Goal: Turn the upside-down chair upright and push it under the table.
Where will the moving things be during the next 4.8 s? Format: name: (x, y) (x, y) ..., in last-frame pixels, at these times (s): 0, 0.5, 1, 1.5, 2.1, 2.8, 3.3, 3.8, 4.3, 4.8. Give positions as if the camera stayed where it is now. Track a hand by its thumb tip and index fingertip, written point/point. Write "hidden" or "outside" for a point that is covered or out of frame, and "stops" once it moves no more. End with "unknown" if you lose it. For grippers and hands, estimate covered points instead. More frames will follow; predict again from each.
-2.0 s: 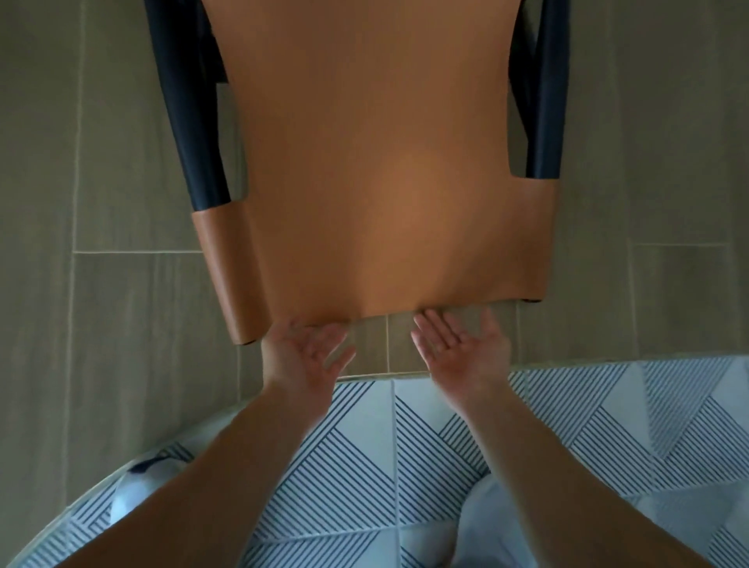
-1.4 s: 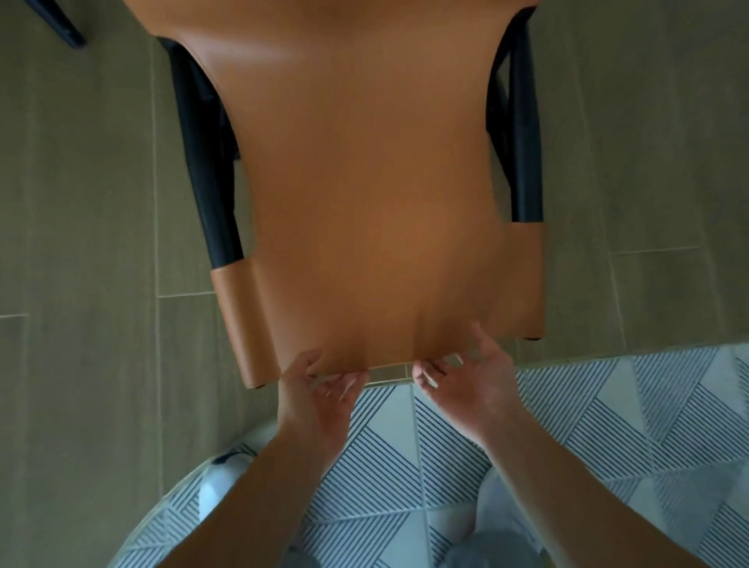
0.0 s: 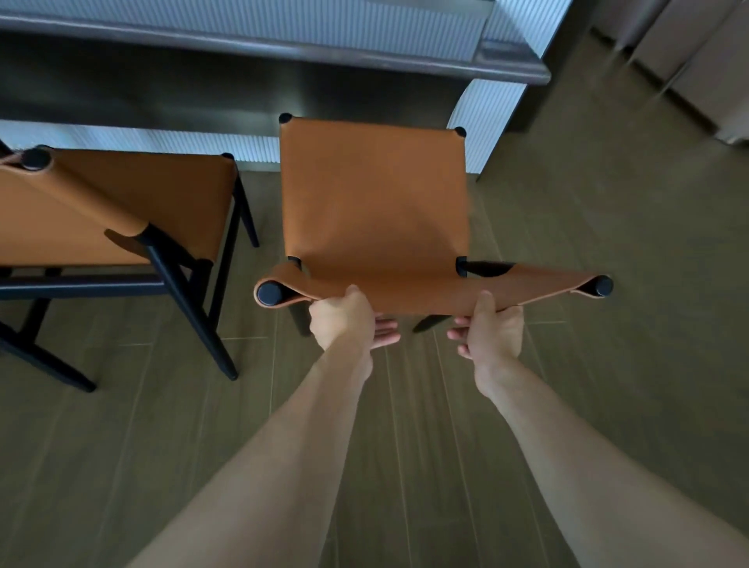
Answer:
tan leather chair with black frame: (374, 223) (381, 172) (381, 146) (390, 117) (409, 110) (409, 110) (387, 132) (376, 145) (373, 167) (373, 170)
left hand: (353, 291)/(363, 305) (342, 185)/(342, 182) (341, 155)/(348, 151) (374, 87)/(375, 122) outside/(438, 16) (398, 89)/(398, 131) (365, 131)/(355, 148) (362, 109)/(352, 126) (375, 92)/(365, 105) outside/(342, 2)
right hand: (488, 295)/(480, 299) (463, 176)/(460, 183) (450, 144)/(447, 156) (484, 88)/(461, 132) outside (496, 85)/(498, 105) (453, 121)/(456, 123) (445, 103)/(445, 105) (448, 98)/(446, 104) outside/(411, 18)

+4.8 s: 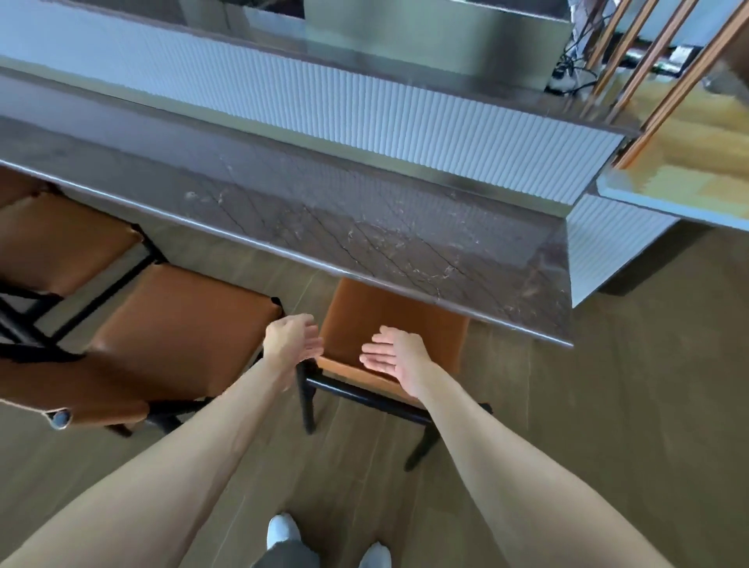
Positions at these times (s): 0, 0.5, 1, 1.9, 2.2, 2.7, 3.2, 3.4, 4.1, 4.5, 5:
tan leather chair with black frame: (176, 345) (176, 345) (176, 345) (176, 345) (176, 346) (185, 328) (197, 311) (190, 310) (215, 286) stops
left hand: (308, 323)/(314, 325) (52, 302)/(83, 299) outside outside outside outside (3, 291)/(3, 283) outside (55, 262)/(49, 256) (73, 262)/(81, 266) (74, 268)/(85, 266)
right hand: (381, 335)/(370, 343) (192, 295)/(187, 299) outside outside (21, 384)/(40, 392) (57, 343)/(96, 343) (86, 317)/(119, 320) (57, 319)/(89, 320) (129, 288)/(157, 288) (124, 282)/(140, 286) (122, 283)/(139, 284)

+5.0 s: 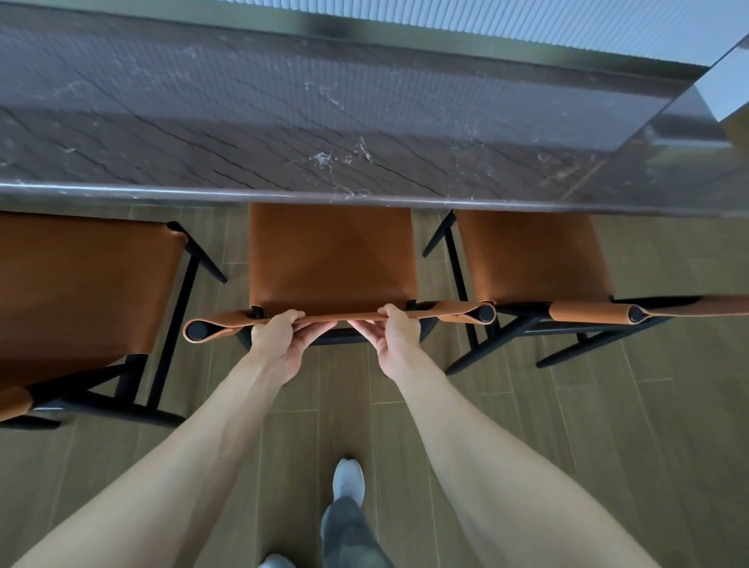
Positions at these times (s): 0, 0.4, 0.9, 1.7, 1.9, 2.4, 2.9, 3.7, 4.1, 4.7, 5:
tan leather chair with black frame: (73, 302) (73, 302) (73, 302) (73, 302) (73, 302) (73, 302) (73, 302) (65, 281) (61, 297) (76, 272) (82, 268)
left hand: (307, 319)/(302, 310) (304, 316)/(299, 305) (208, 323)/(229, 326) unknown
right hand: (377, 313)/(381, 306) (366, 309)/(377, 301) (303, 307)/(291, 331) unknown

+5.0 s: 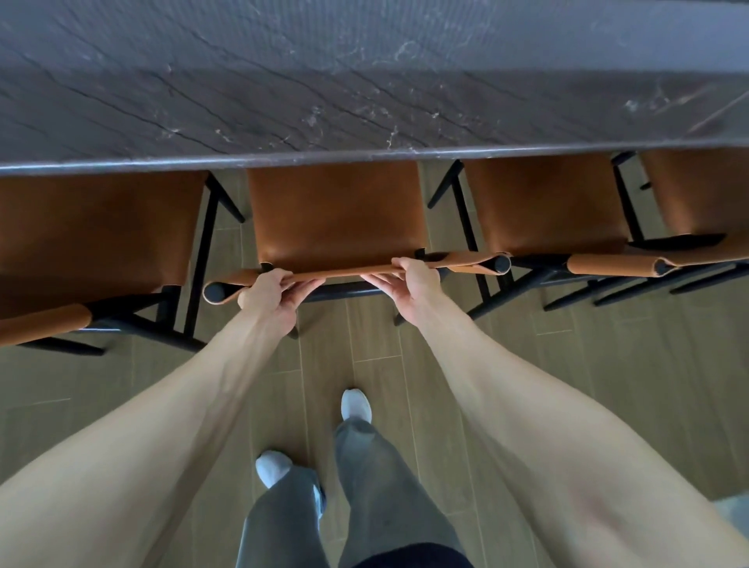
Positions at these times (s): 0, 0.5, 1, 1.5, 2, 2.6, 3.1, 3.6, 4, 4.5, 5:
tan leather chair with black frame: (91, 246) (91, 246) (91, 246) (91, 246) (91, 246) (91, 246) (91, 246) (76, 252) (89, 248) stops
left hand: (300, 275)/(293, 273) (298, 293)/(287, 283) (288, 286)/(299, 298) outside unknown
right hand: (390, 266)/(400, 253) (402, 279)/(406, 265) (380, 275)/(366, 305) outside unknown

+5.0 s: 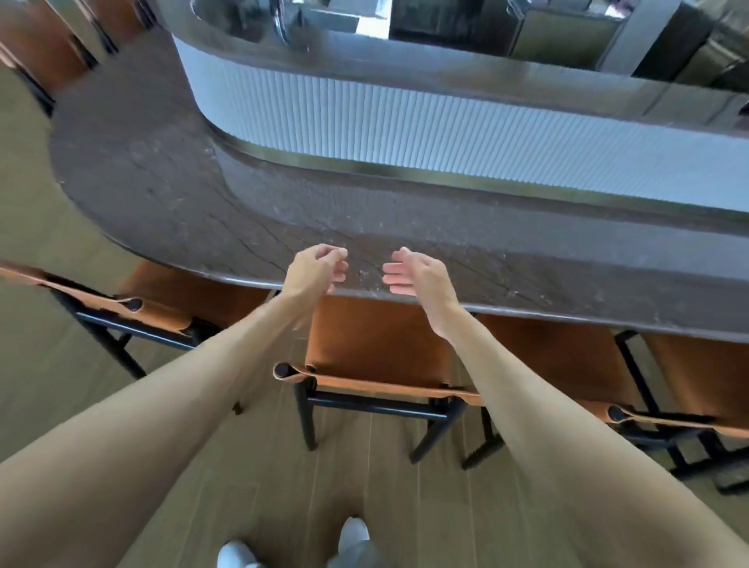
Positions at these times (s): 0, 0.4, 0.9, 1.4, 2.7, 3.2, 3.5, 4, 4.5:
tan leather chair with black frame: (187, 302) (187, 302) (187, 302) (187, 302) (170, 294) (160, 299) (151, 301) (133, 303) (120, 299)
left hand: (341, 254)/(349, 257) (134, 205)/(154, 196) outside outside (12, 272)/(24, 270) (8, 297)/(32, 299) outside/(23, 313) outside/(9, 321) outside/(15, 321)
right hand: (403, 252)/(389, 262) (266, 192)/(261, 186) outside (7, 176)/(21, 179) (83, 295)/(108, 294) (86, 316)/(113, 312) (73, 331)/(101, 325) (65, 343)/(95, 337) (98, 338)/(125, 336)

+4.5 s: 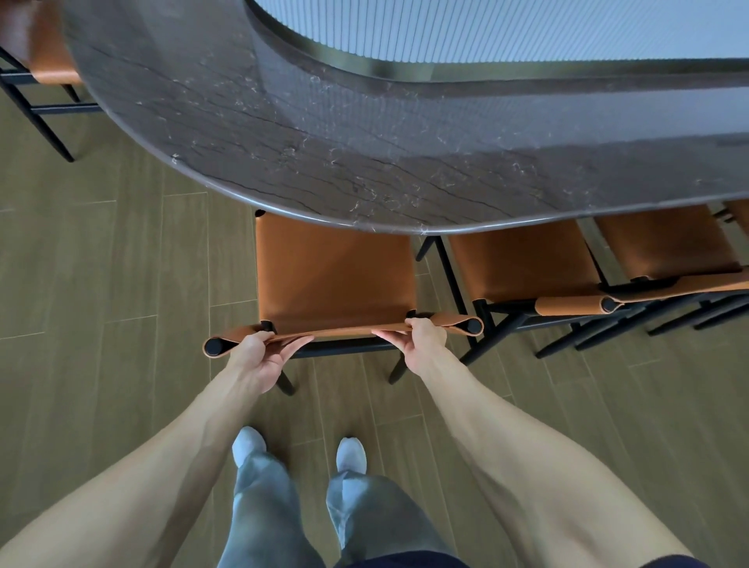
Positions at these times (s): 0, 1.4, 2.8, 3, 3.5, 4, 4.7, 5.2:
tan leather chair with black frame: (337, 281) outside stops
left hand: (276, 337)/(287, 333) (278, 232)/(286, 244) unknown
right hand: (403, 325)/(413, 316) (390, 221)/(378, 237) unknown

